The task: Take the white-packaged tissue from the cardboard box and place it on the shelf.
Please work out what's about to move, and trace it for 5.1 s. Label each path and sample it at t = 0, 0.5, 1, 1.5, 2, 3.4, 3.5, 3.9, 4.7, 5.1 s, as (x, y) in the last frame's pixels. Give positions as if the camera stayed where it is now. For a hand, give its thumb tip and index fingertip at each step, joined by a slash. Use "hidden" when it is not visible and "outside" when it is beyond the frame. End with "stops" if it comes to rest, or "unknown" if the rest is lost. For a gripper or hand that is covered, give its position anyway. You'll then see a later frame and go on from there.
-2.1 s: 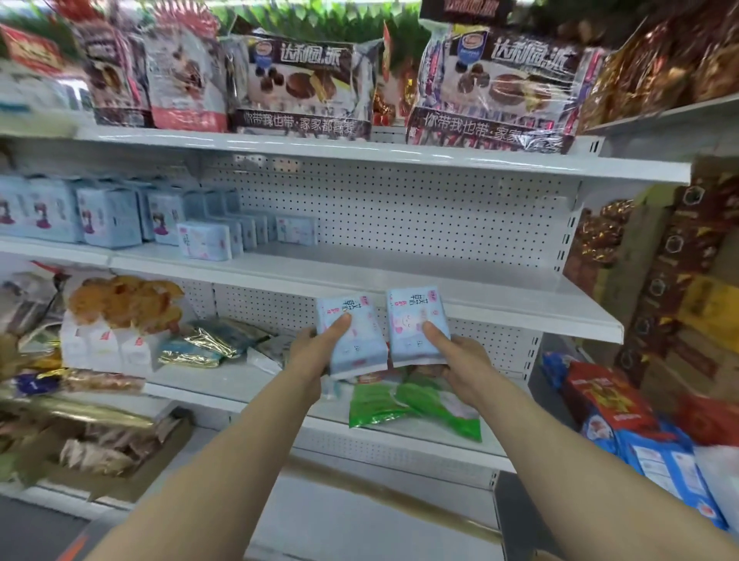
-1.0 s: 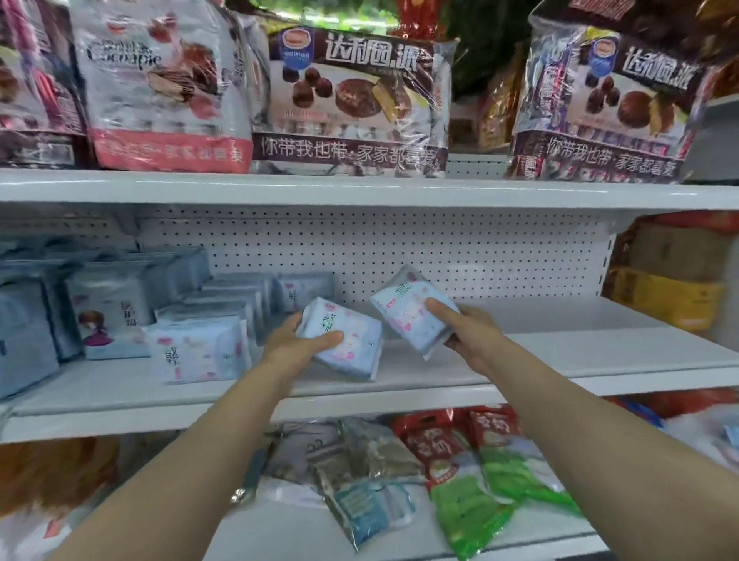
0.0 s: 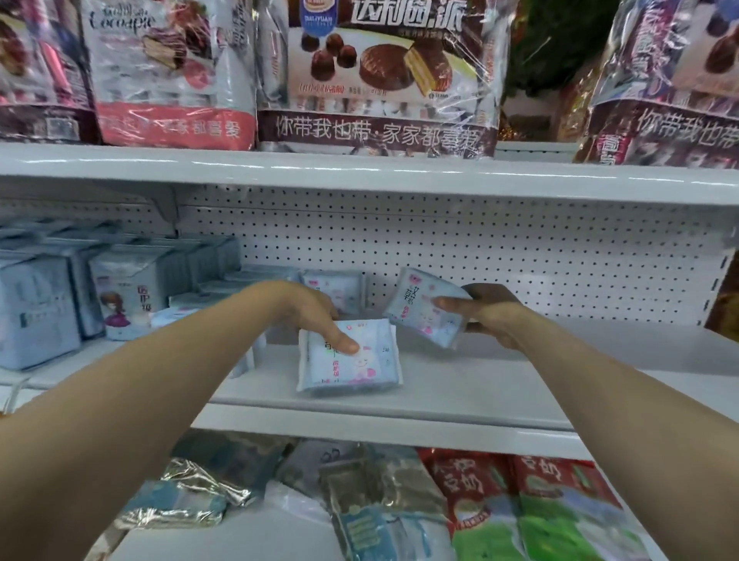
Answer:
pale blue-white tissue pack: (349, 355) (329, 317) (329, 306) (330, 304) stops
pale blue-white tissue pack: (428, 308) (420, 303) (412, 302) (403, 296) stops
left hand: (354, 347)/(341, 337) (326, 317)/(331, 288) (325, 311)/(324, 281) (325, 310)/(326, 279) (326, 310)/(326, 278) (472, 336)/(424, 301) (498, 364)/(448, 327) (698, 438)/(596, 395) outside outside
right hand: (434, 302)/(443, 303) (426, 300)/(438, 296) (419, 302)/(427, 289) (414, 293)/(424, 276) (411, 294)/(419, 278) (563, 358)/(578, 298) (600, 398)/(617, 330) outside outside outside

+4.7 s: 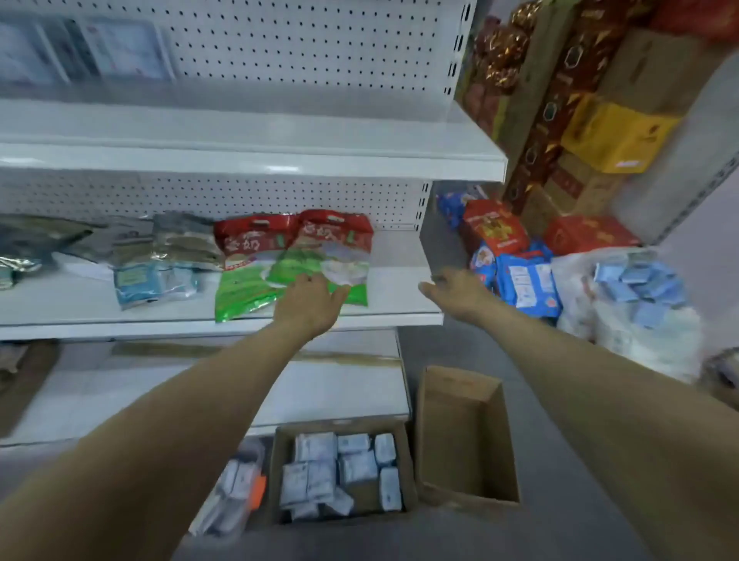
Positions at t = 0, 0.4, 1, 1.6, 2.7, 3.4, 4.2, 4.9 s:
pale blue-white tissue pack: (294, 484) (294, 484) (294, 484) (294, 481) (307, 487) (292, 462) (216, 319) (48, 142)
pale blue-white tissue pack: (321, 480) (321, 480) (321, 480) (321, 480) (345, 482) (340, 462) (316, 324) (200, 100)
left hand: (345, 286)/(319, 286) (324, 399)/(308, 414) (294, 485)/(289, 505) (294, 483)/(293, 501) (310, 483)/(297, 505) (293, 452)/(293, 463) (204, 320)/(211, 313) (1, 121)/(14, 137)
right hand: (419, 284)/(434, 281) (387, 403)/(393, 414) (337, 471)/(342, 484) (318, 481)/(330, 487) (345, 486)/(349, 487) (340, 467)/(345, 466) (315, 338)/(342, 294) (222, 110)/(255, 119)

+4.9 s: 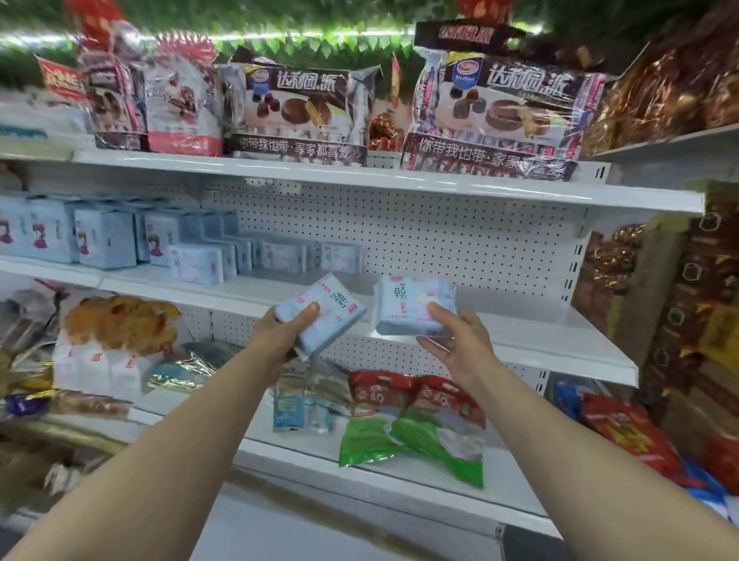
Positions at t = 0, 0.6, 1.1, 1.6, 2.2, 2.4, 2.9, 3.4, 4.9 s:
pale blue-white tissue pack: (321, 315) (288, 272) (300, 278) (317, 279) (321, 278) (321, 265) (302, 266) (286, 276) (337, 266)
pale blue-white tissue pack: (415, 305) (346, 257) (342, 247) (351, 244) (359, 252) (362, 245) (353, 242) (336, 243) (357, 269)
left hand: (317, 306)/(309, 311) (281, 256)/(279, 259) (289, 270)/(293, 262) (306, 273)/(306, 257) (327, 274)/(333, 256) (324, 253)/(321, 251) (289, 260)/(285, 247) (274, 273)/(274, 256) (331, 265)/(330, 247)
right hand: (427, 312)/(441, 317) (351, 257)/(378, 243) (342, 245)/(365, 243) (351, 246)/(370, 244) (359, 253)/(376, 254) (362, 248)/(379, 250) (352, 247)/(367, 250) (334, 246)/(353, 248) (360, 273)/(377, 265)

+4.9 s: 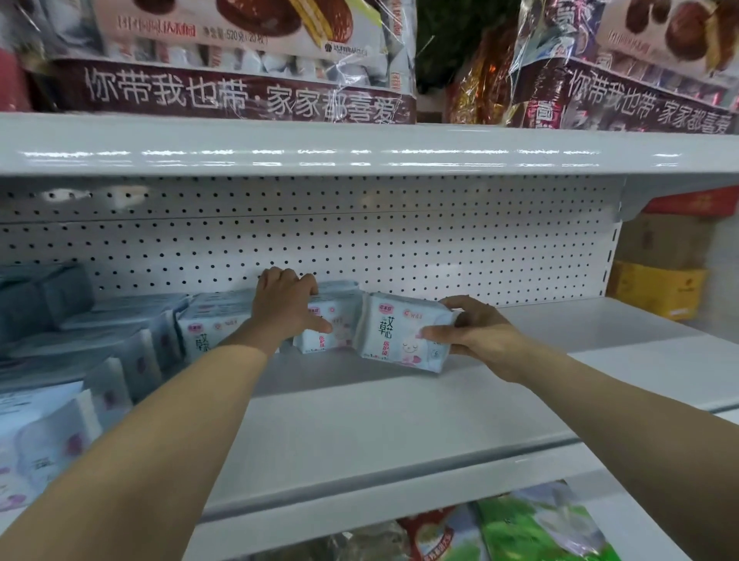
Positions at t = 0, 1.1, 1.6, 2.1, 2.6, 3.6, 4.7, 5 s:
pale blue-white tissue pack: (406, 332) (332, 340) stops
left hand: (332, 329)/(314, 294) (318, 336)/(310, 303) (390, 376)/(364, 313) outside outside outside outside outside
right hand: (423, 340)/(432, 316) (358, 333)/(364, 308) (472, 343)/(465, 280) outside outside outside outside outside

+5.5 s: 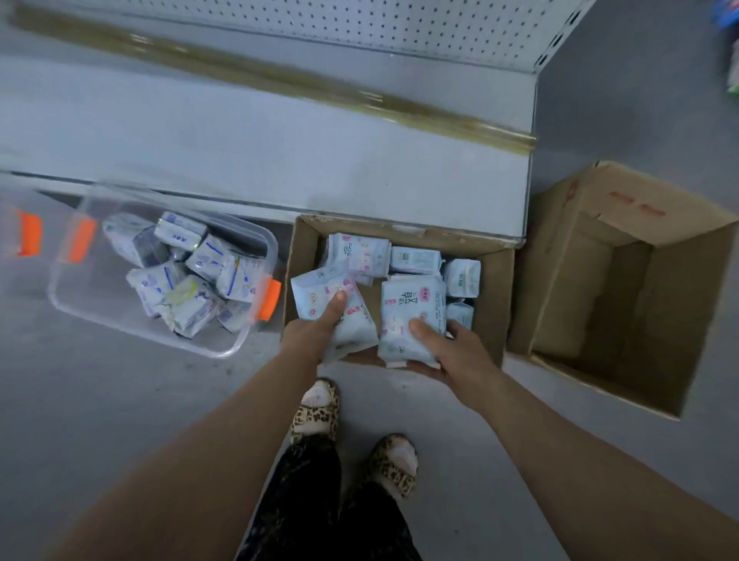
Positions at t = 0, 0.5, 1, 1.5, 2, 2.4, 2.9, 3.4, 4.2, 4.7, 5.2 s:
pale blue-white tissue pack: (335, 311) (221, 310) hidden hidden hidden hidden hidden hidden hidden hidden hidden
pale blue-white tissue pack: (412, 318) (566, 276) hidden hidden hidden hidden hidden hidden hidden hidden hidden
left hand: (348, 293)/(338, 308) (134, 241)/(269, 288) unknown
right hand: (410, 327)/(414, 323) (626, 392)/(540, 299) unknown

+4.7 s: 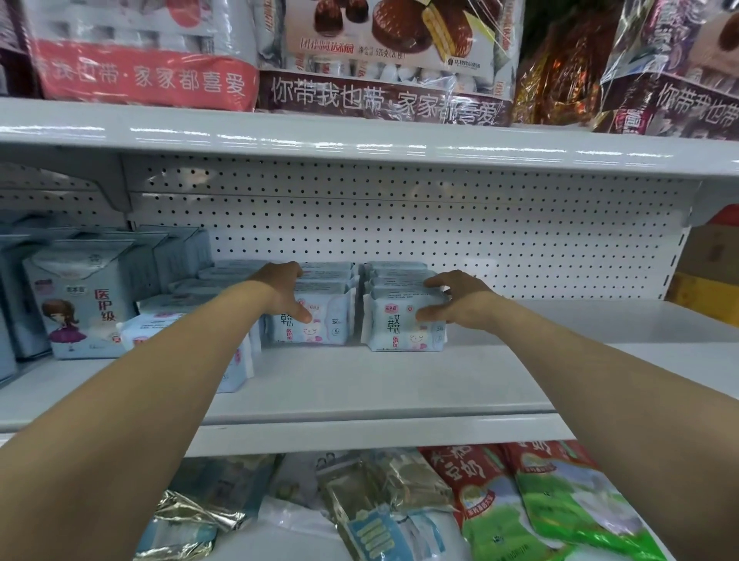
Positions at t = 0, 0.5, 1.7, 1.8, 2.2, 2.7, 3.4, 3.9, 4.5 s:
pale blue-white tissue pack: (312, 316) (326, 316) (539, 363) (539, 363) hidden hidden hidden hidden hidden
left hand: (310, 320)/(299, 272) (350, 310)/(327, 260) outside/(719, 356) outside/(727, 388) outside/(706, 532) outside outside outside outside
right hand: (418, 316)/(427, 281) (427, 311)/(439, 271) outside outside outside outside outside outside outside

